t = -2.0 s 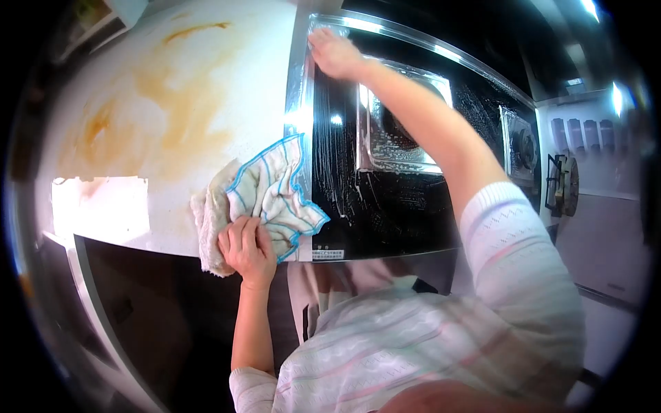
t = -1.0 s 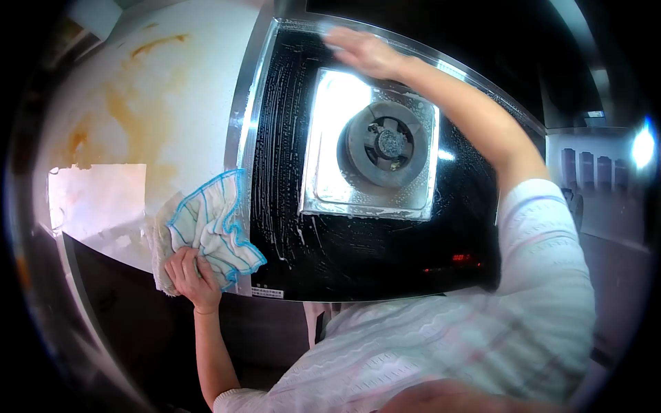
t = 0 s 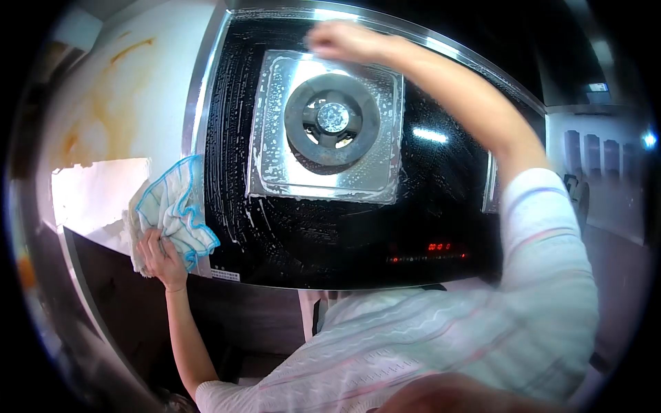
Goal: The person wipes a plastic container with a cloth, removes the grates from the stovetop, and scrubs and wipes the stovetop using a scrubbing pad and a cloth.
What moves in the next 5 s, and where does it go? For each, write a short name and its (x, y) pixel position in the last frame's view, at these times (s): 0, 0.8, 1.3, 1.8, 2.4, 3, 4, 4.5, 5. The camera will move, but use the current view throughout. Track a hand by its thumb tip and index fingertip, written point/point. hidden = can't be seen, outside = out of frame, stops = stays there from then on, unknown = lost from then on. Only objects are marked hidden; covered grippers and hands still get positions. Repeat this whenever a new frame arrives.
small gray scrubbing pad: (318, 47) (400, 77) (401, 127) (362, 181) (258, 190) (361, 217) (420, 104) (422, 149) (422, 149)
left hand: (163, 238)/(158, 230) (163, 237)/(158, 230) (163, 237)/(158, 231) (162, 237)/(159, 231) (162, 237)/(159, 231) (163, 236)/(159, 230) (162, 233)/(156, 224) (163, 231)/(157, 221) (161, 225)/(152, 214)
right hand: (318, 54)/(319, 48) (394, 84)/(394, 74) (398, 131)/(400, 123) (361, 182)/(361, 153) (264, 216)/(254, 189) (354, 232)/(349, 205) (403, 125)/(406, 99) (463, 264)/(471, 251) (459, 274)/(468, 260)

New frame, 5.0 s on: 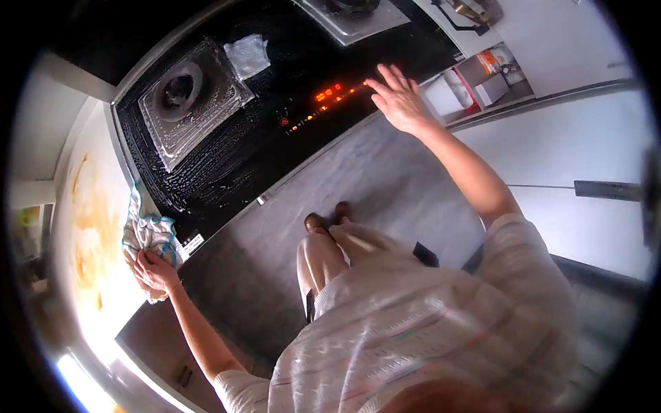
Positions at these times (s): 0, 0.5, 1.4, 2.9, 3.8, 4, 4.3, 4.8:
left hand: (145, 250)/(139, 250) (141, 247)/(134, 244) (334, 316)/(334, 307) (480, 344)/(478, 340) (523, 309)/(520, 308) (522, 314)/(519, 313) (503, 342)/(500, 342) (473, 376)/(470, 375)
right hand: (376, 97)/(370, 81) (436, 235)/(439, 222) (418, 385)/(416, 382) (532, 338)/(534, 334) (616, 237)/(622, 232) (620, 232)/(624, 226) (604, 236)/(609, 230) (532, 313)/(531, 305)

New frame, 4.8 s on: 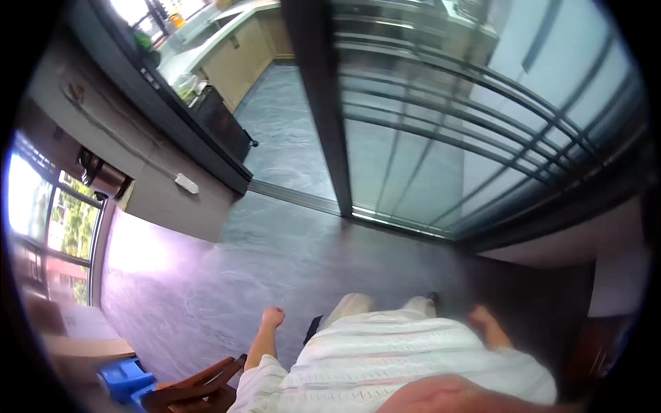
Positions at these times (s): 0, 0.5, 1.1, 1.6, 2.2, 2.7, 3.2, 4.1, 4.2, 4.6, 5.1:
left hand: (285, 314)/(284, 311) (248, 251)/(249, 251) (208, 130)/(208, 134) outside outside outside outside outside outside outside outside
right hand: (471, 314)/(477, 299) (326, 215)/(321, 207) (297, 122)/(299, 121) (351, 79)/(354, 82) (363, 53)/(366, 56) (389, 45)/(391, 48) (409, 30)/(410, 32) outside outside outside outside

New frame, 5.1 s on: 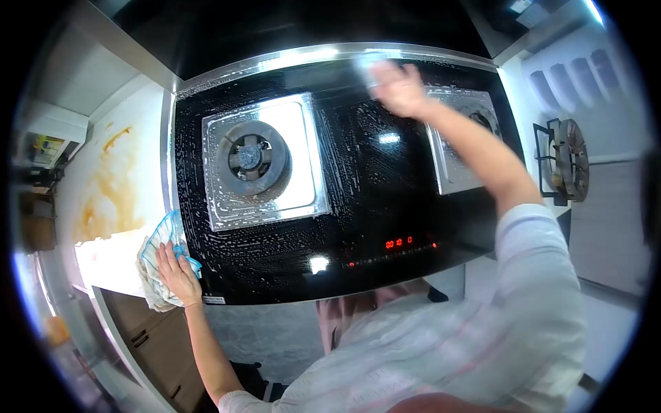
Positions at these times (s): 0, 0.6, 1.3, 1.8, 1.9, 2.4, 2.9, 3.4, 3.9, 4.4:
small gray scrubbing pad: (373, 72) (407, 84) (362, 180) (156, 155) (147, 147) stops
white cloth with blue trim: (167, 256) (167, 256) (169, 263) (173, 269) (175, 269) (193, 204) (189, 164) (223, 218) (267, 230) (301, 144)
left hand: (180, 257)/(168, 243) (179, 256)/(167, 242) (177, 263)/(171, 254) (182, 269)/(172, 259) (179, 267)/(173, 256) (213, 186)/(203, 161) (215, 139)/(211, 119) (243, 199)/(228, 177) (306, 201)/(274, 181) (329, 113)/(300, 93)
right hand: (374, 89)/(372, 68) (398, 116)/(409, 95) (360, 187)/(353, 182) (142, 176)/(150, 168) (158, 200)/(168, 182) (326, 235)/(323, 224) (380, 258)/(375, 246) (461, 246)/(451, 237) (499, 260)/(493, 252) (495, 238)/(488, 231)

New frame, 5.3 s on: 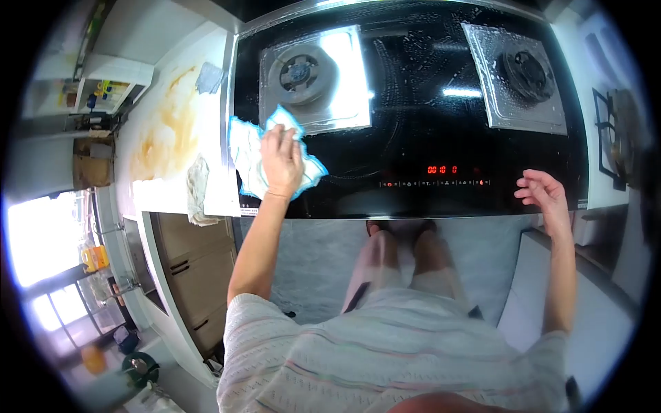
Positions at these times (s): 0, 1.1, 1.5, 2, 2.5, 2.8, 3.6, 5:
white cloth with blue trim: (273, 155) (439, 80) (434, 45) (441, 53) (472, 90) (506, 128) (544, 145) (568, 152)
left hand: (299, 143)/(298, 130) (481, 85)/(482, 61) (474, 39)/(472, 24) (476, 47)/(473, 28) (507, 101)/(511, 83) (532, 148)/(543, 125) (574, 178)/(583, 159) (325, 198)/(322, 184)
right hand: (532, 180)/(525, 172) (567, 172)/(570, 154) (567, 172)/(570, 155) (566, 172)/(569, 156) (566, 173)/(570, 158) (569, 173)/(573, 161) (586, 167)/(589, 161) (553, 134)/(554, 127)

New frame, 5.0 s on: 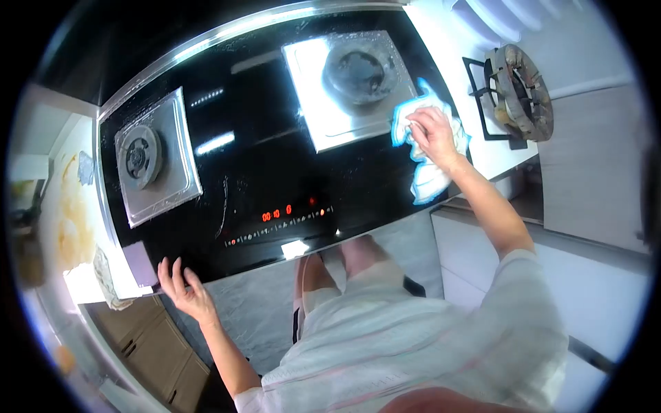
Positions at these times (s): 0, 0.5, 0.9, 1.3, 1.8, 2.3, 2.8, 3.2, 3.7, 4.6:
white cloth with blue trim: (430, 140) (435, 122) (412, 78) (424, 98) (406, 53) (317, 26) (255, 38) (205, 67) (128, 114) (119, 116)
left hand: (184, 271)/(177, 260) (177, 265)/(167, 257) (180, 265)/(168, 257) (179, 266)/(168, 257) (179, 266)/(167, 256) (179, 265)/(166, 255) (179, 263)/(166, 255) (177, 265)/(165, 254) (183, 267)/(172, 254) (184, 270)/(175, 255)
right hand: (406, 127)/(404, 120) (420, 116)/(419, 108) (394, 45)/(390, 38) (402, 64)/(400, 60) (384, 31)/(378, 25) (308, 37)/(293, 31) (242, 49)/(226, 46) (191, 88)/(179, 83) (118, 138)/(112, 139) (113, 145)/(110, 126)

